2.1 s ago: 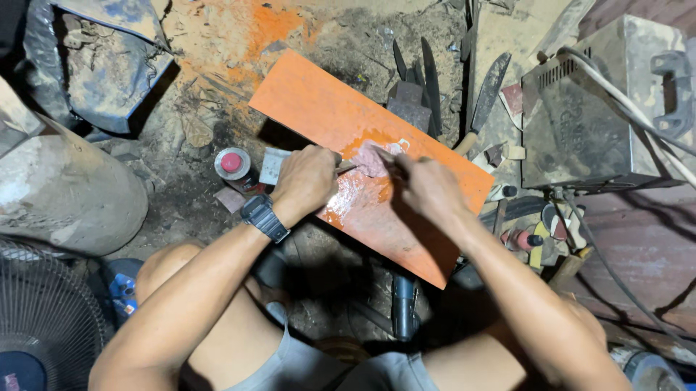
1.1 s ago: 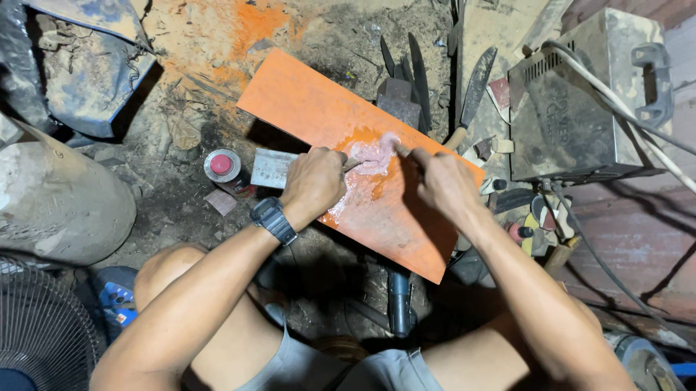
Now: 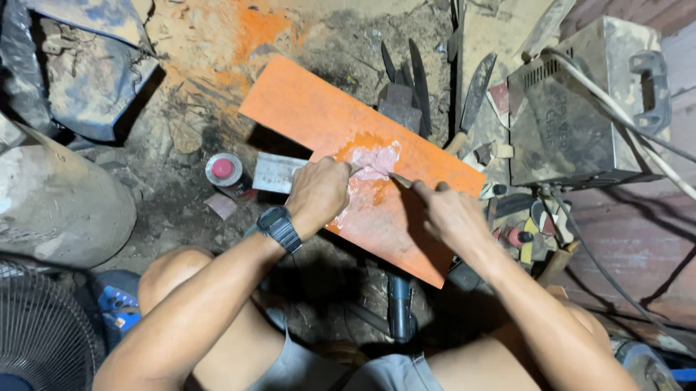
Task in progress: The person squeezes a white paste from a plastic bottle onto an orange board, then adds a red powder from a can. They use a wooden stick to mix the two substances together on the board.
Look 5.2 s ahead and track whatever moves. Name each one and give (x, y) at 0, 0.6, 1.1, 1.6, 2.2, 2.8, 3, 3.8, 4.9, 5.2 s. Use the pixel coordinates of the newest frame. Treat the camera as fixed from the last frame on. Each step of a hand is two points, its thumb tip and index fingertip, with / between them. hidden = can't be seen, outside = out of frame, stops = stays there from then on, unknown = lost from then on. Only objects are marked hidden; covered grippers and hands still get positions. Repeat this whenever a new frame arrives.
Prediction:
flat wooden mixing stick: (406, 182) (406, 168) (403, 163) (394, 174) (387, 191) (389, 187) (393, 183) (383, 185) (391, 186) (388, 193)
right hand: (433, 210)/(416, 174) (430, 201)/(419, 167) (425, 204)/(413, 169) (413, 197)/(401, 173) (396, 204)/(394, 184) (405, 208)/(397, 184) (406, 202)/(400, 182) (402, 209)/(393, 180) (403, 205)/(400, 185) (406, 204)/(400, 188)

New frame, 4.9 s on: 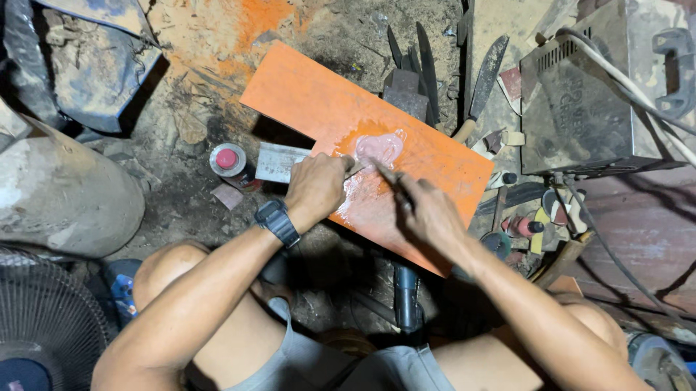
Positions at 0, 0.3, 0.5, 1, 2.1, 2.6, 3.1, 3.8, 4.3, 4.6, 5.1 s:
flat wooden mixing stick: (393, 179) (390, 187) (390, 185) (391, 186) (400, 172) (381, 171) (402, 180) (408, 173) (402, 163) (413, 160) (400, 182)
thin dark stick: (355, 169) (358, 167) (358, 169) (344, 158) (345, 152) (347, 153) (348, 154) (344, 160) (349, 162) (355, 161) (356, 161)
left hand: (333, 179)/(348, 168) (339, 179)/(345, 172) (342, 175)/(343, 173) (321, 165)/(328, 162) (320, 167)/(331, 156) (324, 163)/(332, 155) (325, 168)/(334, 158) (321, 173)/(330, 163) (326, 175)/(337, 166) stops
right hand: (406, 198)/(402, 179) (408, 197)/(402, 181) (408, 202)/(400, 180) (411, 197)/(403, 182) (412, 193)/(401, 170) (408, 201)/(395, 171) (419, 206)/(401, 177) (422, 196)/(409, 169) (425, 202)/(414, 175) (436, 206)/(423, 169) (430, 211)/(415, 175)

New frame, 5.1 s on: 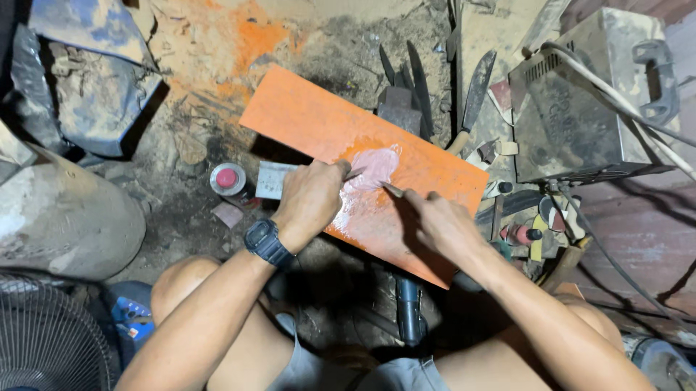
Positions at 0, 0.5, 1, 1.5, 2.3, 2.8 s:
flat wooden mixing stick: (397, 192) (410, 163) (381, 193) (405, 167) (386, 179) (385, 180)
right hand: (428, 220)/(412, 185) (430, 207)/(415, 171) (414, 221)/(392, 181) (422, 209)/(411, 176) (412, 210)/(397, 177) (407, 202)/(398, 181)

